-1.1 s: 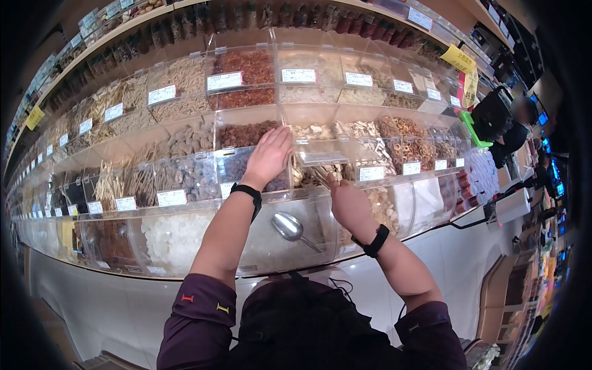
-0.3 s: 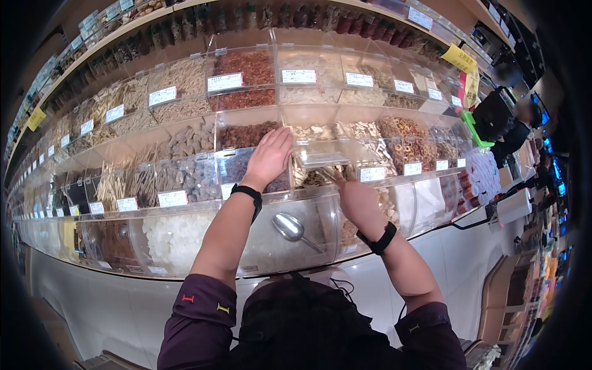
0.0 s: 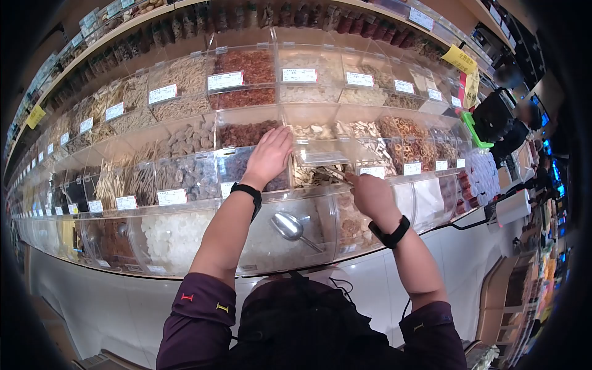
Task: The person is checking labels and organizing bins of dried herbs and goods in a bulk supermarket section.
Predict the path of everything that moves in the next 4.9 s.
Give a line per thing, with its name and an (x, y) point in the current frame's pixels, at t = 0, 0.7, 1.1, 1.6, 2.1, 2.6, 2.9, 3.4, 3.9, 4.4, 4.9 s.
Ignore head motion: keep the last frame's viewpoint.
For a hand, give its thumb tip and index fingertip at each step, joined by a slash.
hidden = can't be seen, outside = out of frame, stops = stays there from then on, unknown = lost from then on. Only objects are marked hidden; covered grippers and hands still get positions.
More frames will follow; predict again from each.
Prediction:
metal scoop: (335, 173) (346, 170) (351, 169) hidden hidden hidden hidden (330, 177) (334, 164) (334, 174) (339, 171)
right hand: (355, 186)/(349, 174) (361, 177)/(360, 174) (355, 177)/(354, 172) (338, 170)/(337, 170) (329, 167)/(327, 164) (316, 163)/(314, 162) (311, 164)/(313, 163) (336, 171)/(324, 178) (332, 158)/(331, 162) (336, 167)/(330, 173) (341, 168)/(333, 172)

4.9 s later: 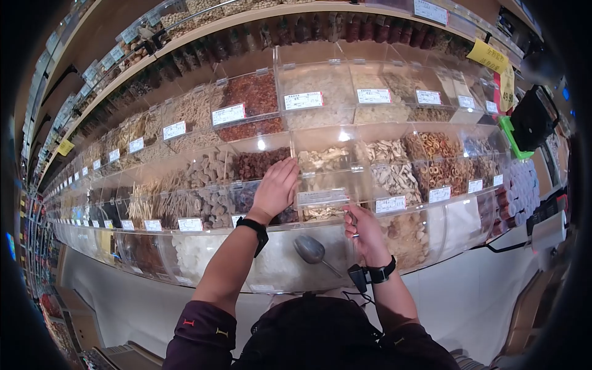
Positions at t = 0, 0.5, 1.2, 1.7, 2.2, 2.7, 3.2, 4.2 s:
metal scoop: (349, 205) (345, 193) (338, 178) (335, 212) (336, 199) (345, 193) (343, 190) (344, 173)
right hand: (351, 201)/(342, 206) (343, 191)/(341, 194) (343, 190)/(341, 192) (338, 204)/(324, 211) (339, 195)/(329, 197) (347, 192)/(344, 197) (344, 190)/(345, 193) (339, 173)/(330, 173)

